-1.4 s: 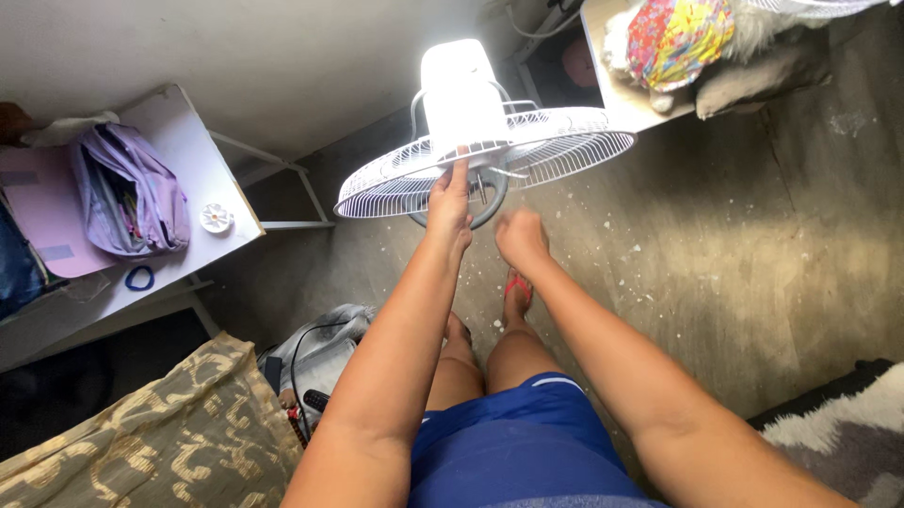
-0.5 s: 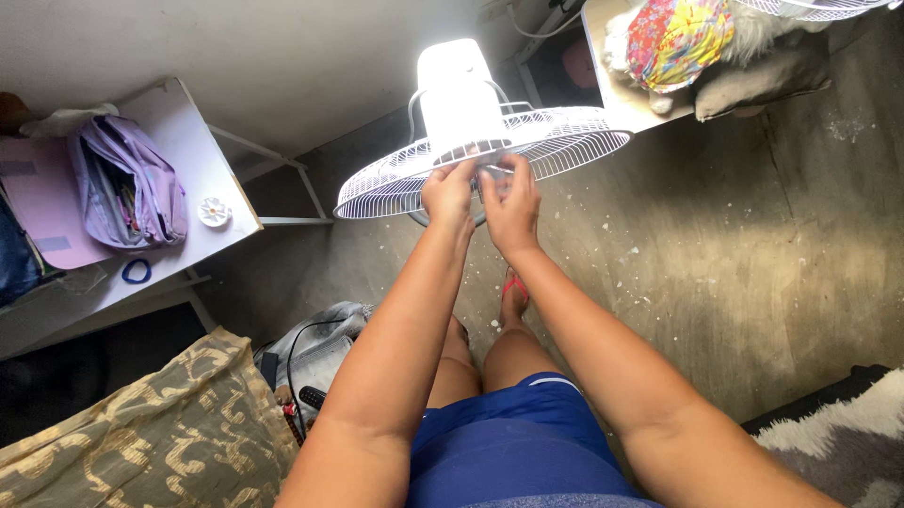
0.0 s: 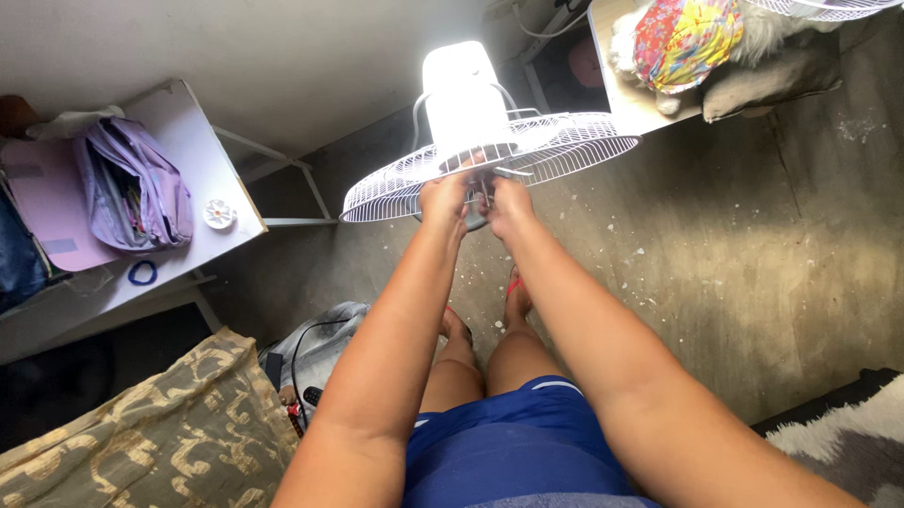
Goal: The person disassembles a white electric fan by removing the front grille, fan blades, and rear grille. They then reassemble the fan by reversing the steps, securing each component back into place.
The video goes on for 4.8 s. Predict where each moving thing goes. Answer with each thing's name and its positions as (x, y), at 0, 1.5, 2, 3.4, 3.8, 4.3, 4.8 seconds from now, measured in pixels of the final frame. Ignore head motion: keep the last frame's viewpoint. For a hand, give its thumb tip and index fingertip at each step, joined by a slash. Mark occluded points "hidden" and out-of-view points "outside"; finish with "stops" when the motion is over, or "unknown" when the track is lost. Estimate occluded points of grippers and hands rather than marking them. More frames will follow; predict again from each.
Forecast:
left hand: (476, 158)/(466, 161) (486, 155)/(476, 155) (479, 154)/(470, 152) (487, 158)/(473, 152) (486, 153)/(476, 150) (488, 155)/(480, 148) (446, 167)/(452, 167)
right hand: (495, 172)/(486, 172) (493, 179)/(481, 179) (491, 162)/(486, 161) (498, 173)/(505, 165) (480, 171)/(485, 171) (479, 176)/(497, 165) (492, 163)/(486, 173)

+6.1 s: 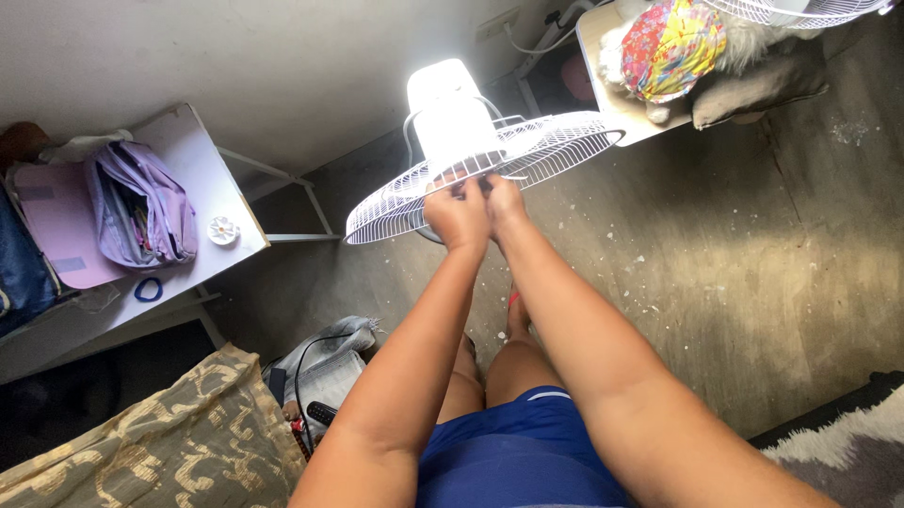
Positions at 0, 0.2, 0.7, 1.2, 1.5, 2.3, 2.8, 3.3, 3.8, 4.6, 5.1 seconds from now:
left hand: (473, 179)/(465, 176) (469, 179)/(460, 176) (454, 179)/(458, 178) (458, 180)/(458, 181) (455, 182)/(456, 186) (480, 176)/(458, 186) (475, 176)/(445, 181) (478, 174)/(455, 184) (530, 181)/(522, 189) outside outside
right hand: (489, 170)/(471, 175) (492, 171)/(477, 175) (479, 170)/(488, 169) (471, 176)/(480, 181) (470, 174)/(480, 171) (491, 174)/(473, 185) (485, 177)/(463, 184) (484, 176)/(463, 183) (520, 196)/(502, 202) outside outside

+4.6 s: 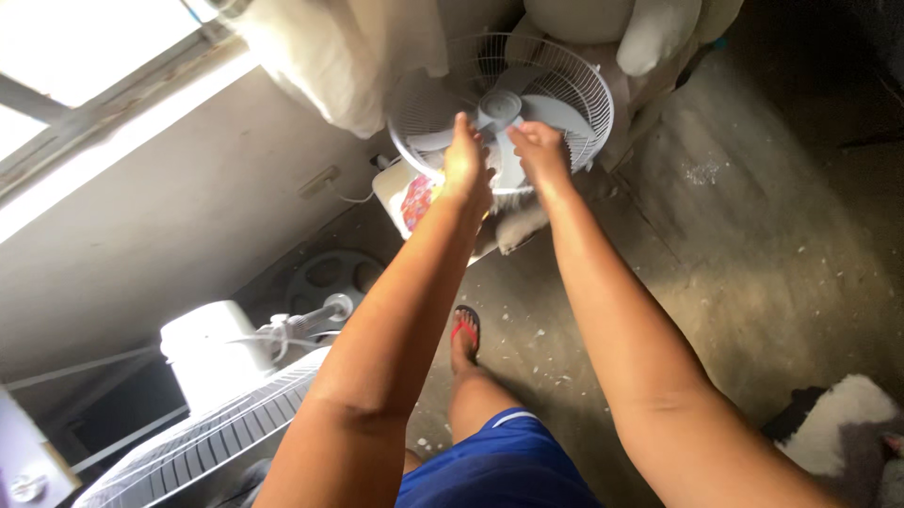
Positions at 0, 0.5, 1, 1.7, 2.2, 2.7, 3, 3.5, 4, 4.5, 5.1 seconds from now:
grey five-blade fan propeller: (500, 109) (493, 91) (436, 166) (294, 505) (294, 483) (276, 481) (264, 476) (254, 476) (276, 464) (249, 465) (235, 466)
left hand: (462, 115)/(479, 126) (447, 124)/(464, 138) (428, 175)/(436, 165) (322, 495)/(320, 469) (265, 405)/(279, 398) (289, 402)/(290, 393) (291, 402)/(291, 391) (289, 406)/(294, 394) outside (201, 324)/(177, 286) (221, 334)/(197, 294)
right hand: (508, 127)/(513, 127) (516, 132)/(512, 129) (457, 238)/(459, 235) (316, 490)/(340, 461) (326, 486)/(329, 448) (309, 484)/(315, 448) (300, 479)/(306, 449) (292, 474)/(303, 446) (291, 461)/(302, 434) (287, 456)/(302, 428) (276, 459)/(297, 431)

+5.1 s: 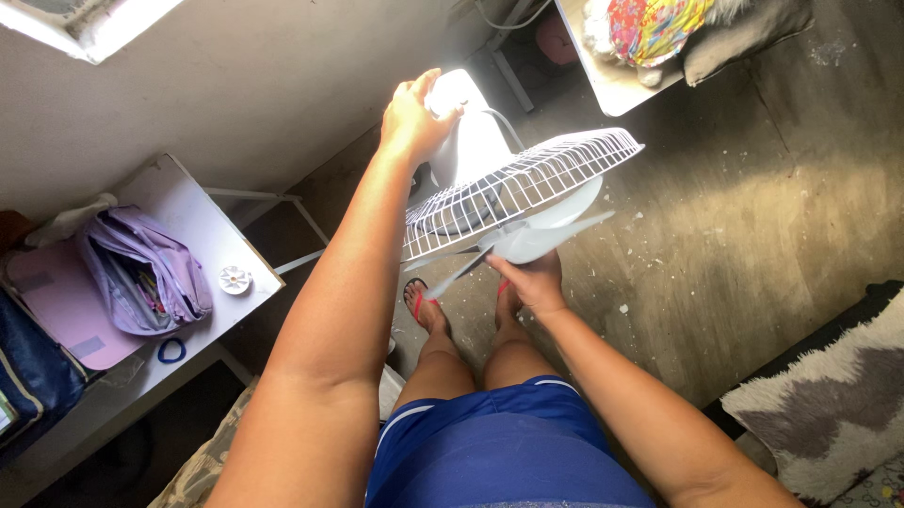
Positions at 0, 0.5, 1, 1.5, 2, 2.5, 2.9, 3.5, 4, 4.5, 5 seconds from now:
grey five-blade fan propeller: (506, 233) (495, 219) (506, 212) (499, 213) (495, 215) (493, 222) (493, 222) (493, 222) (493, 222) (515, 240) (508, 225)
small white blade cap: (233, 279) (233, 279) (233, 279) (233, 279) (233, 279) (233, 279) (234, 279) (339, 296) (476, 286) (509, 248) (509, 241)
left hand: (461, 115)/(432, 70) (459, 116)/(432, 73) (465, 114)/(431, 75) (452, 118)/(421, 76) (453, 119)/(420, 76) (286, 215)/(275, 207) (270, 282)/(246, 271) (336, 302)/(339, 298) (462, 293)/(455, 284) (503, 268)/(503, 233) (496, 252)/(505, 216)
right hand: (493, 260)/(508, 238) (479, 244)/(502, 217) (474, 233)/(495, 212) (473, 233)/(501, 204) (471, 235)/(502, 202) (420, 324)/(432, 299) (340, 314)/(343, 296) (351, 299)/(350, 285) (478, 288)/(486, 278) (513, 239)/(505, 234) (510, 239)/(510, 226)

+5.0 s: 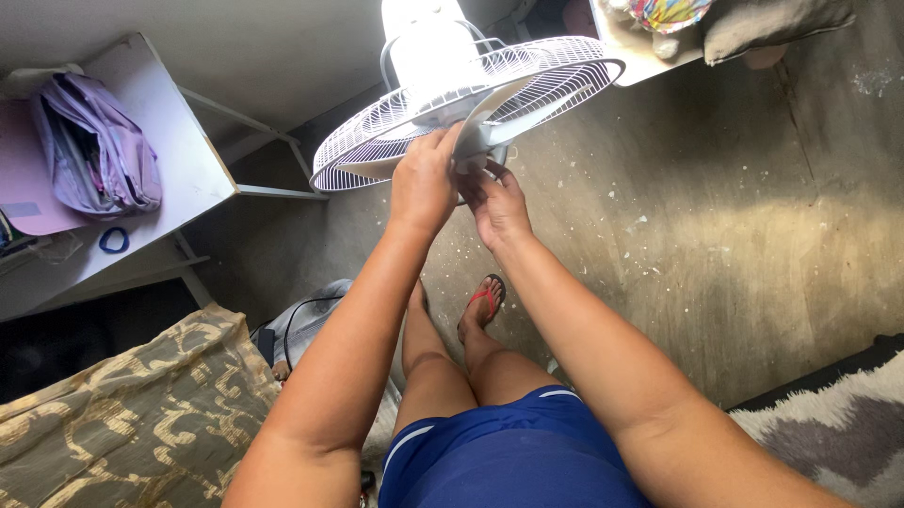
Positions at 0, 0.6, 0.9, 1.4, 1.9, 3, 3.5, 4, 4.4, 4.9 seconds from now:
left hand: (451, 165)/(463, 122) (467, 173)/(451, 126) (468, 172)/(452, 126) (467, 173)/(453, 127) (467, 172)/(455, 129) (452, 150)/(458, 139) (457, 141)/(454, 142) (464, 136)/(458, 143) (456, 154)/(451, 138) (468, 142)/(460, 143)
right hand: (475, 168)/(480, 160) (497, 170)/(496, 170) (511, 167)/(502, 165) (508, 167)/(498, 171) (493, 163)/(473, 167) (462, 168)/(485, 154) (489, 155)/(474, 156) (467, 161)/(481, 148) (461, 166)/(486, 153) (484, 164)/(472, 159)

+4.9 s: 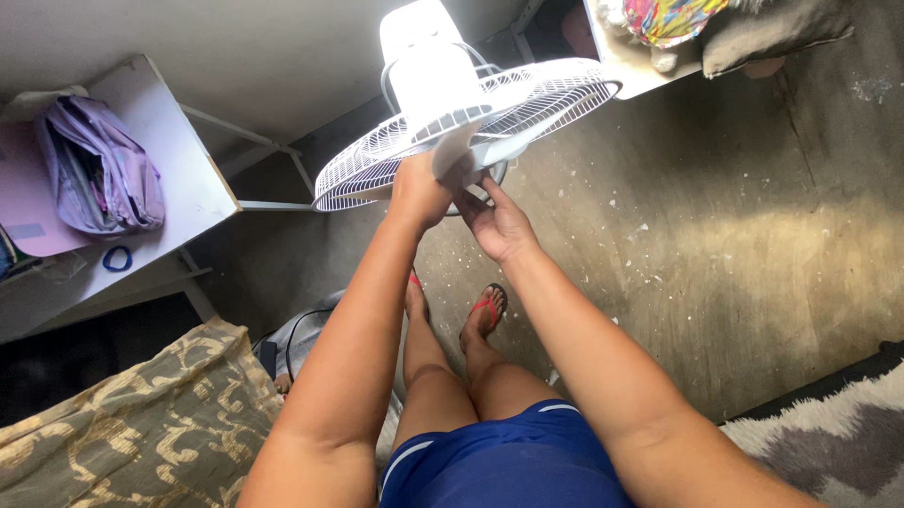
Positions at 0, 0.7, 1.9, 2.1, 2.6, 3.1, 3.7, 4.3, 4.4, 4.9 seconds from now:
left hand: (468, 161)/(460, 160) (470, 148)/(459, 156) (472, 148)/(456, 154) (465, 159)/(449, 143) (461, 168)/(460, 151) (458, 170)/(459, 155) (456, 167)/(457, 155) (463, 162)/(459, 152) (465, 163)/(459, 151) (472, 180)/(448, 138)
right hand: (485, 179)/(472, 173) (480, 173)/(483, 170) (465, 183)/(492, 172) (480, 199)/(498, 190) (473, 181)/(477, 175) (479, 198)/(472, 199) (482, 193)/(466, 196) (475, 188)/(472, 190) (475, 188)/(474, 190) (480, 196)/(482, 193)

